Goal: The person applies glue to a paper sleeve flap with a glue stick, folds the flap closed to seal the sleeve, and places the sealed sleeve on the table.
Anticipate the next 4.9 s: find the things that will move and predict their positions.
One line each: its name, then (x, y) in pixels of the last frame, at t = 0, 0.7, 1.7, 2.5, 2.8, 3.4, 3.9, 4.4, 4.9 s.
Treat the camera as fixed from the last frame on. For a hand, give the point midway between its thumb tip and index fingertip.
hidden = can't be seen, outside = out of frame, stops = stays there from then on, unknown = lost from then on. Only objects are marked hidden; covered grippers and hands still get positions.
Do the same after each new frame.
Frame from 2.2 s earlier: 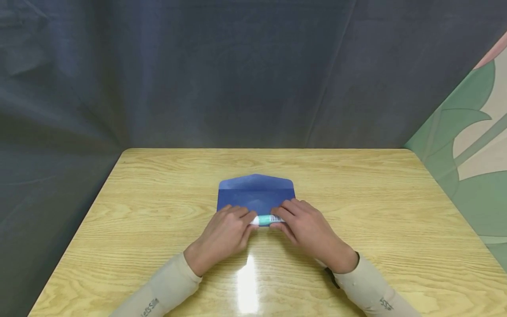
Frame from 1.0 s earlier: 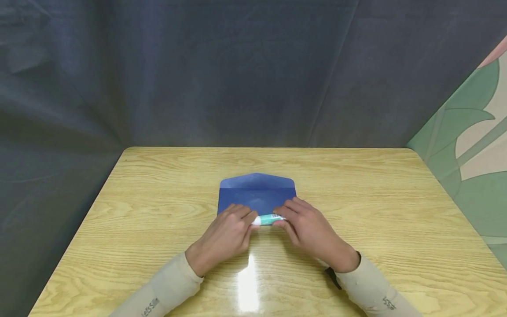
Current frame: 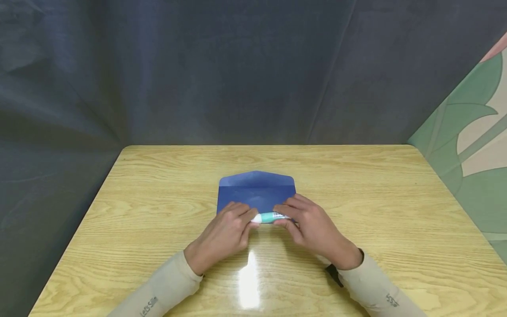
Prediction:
small white glue stick cap: (257, 218) (257, 219) (250, 212) (253, 213) (252, 211) (240, 204) (210, 188) (200, 189) (200, 195)
left hand: (264, 220) (263, 223) (253, 221) (262, 218) (261, 216) (249, 206) (218, 190) (206, 191) (205, 196)
right hand: (279, 216) (280, 218) (285, 212) stops

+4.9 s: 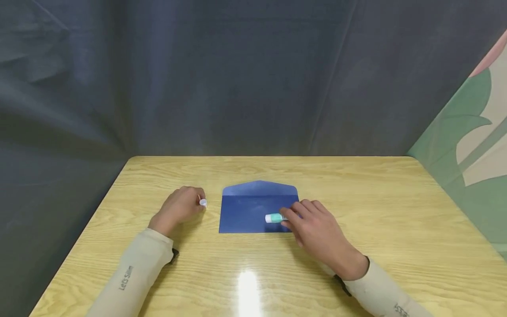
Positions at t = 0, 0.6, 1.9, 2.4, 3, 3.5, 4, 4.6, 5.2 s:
green and white glue stick: (279, 218) (278, 219) (276, 220) (273, 223) (270, 227) (271, 228) (267, 224) stops
left hand: (209, 205) (210, 204) (221, 197) (263, 221) (272, 228) (273, 229) (271, 227) stops
right hand: (286, 216) (286, 217) (284, 220) (281, 225) (277, 229) (277, 230) (279, 225) (282, 225) (283, 224)

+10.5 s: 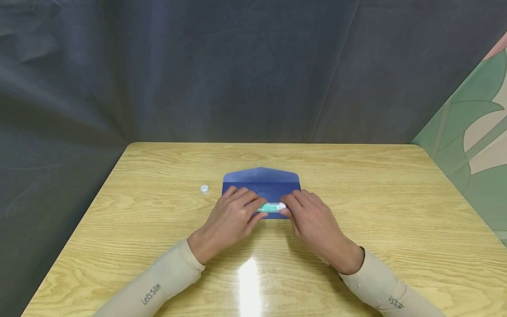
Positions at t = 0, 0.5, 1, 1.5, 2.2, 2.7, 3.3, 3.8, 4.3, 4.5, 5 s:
green and white glue stick: (269, 207) (269, 206) (271, 207) (278, 213) (281, 218) (282, 219) (289, 206) (289, 206) (282, 197) (272, 182) (244, 177)
left hand: (272, 209) (272, 207) (274, 208) (280, 214) (282, 217) (282, 219) (256, 199) (246, 211) (249, 215) stops
right hand: (287, 207) (287, 206) (285, 209) (282, 214) (282, 223) (283, 222) (293, 210) (292, 210) (284, 202) (275, 191) (249, 183)

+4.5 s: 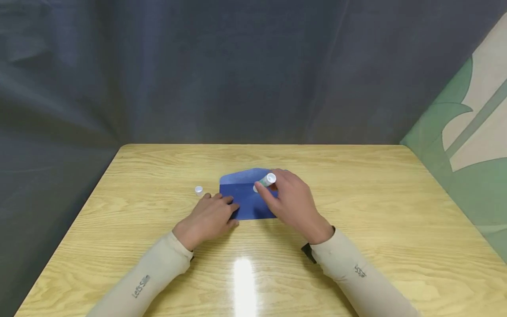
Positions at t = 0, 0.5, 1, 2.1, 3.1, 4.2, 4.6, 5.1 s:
green and white glue stick: (265, 182) (238, 178) (240, 169) (230, 182) (232, 180) (243, 180) (248, 179) (256, 178)
right hand: (269, 191) (243, 184) (243, 170) (234, 184) (238, 185) (248, 185) (254, 185) (262, 186)

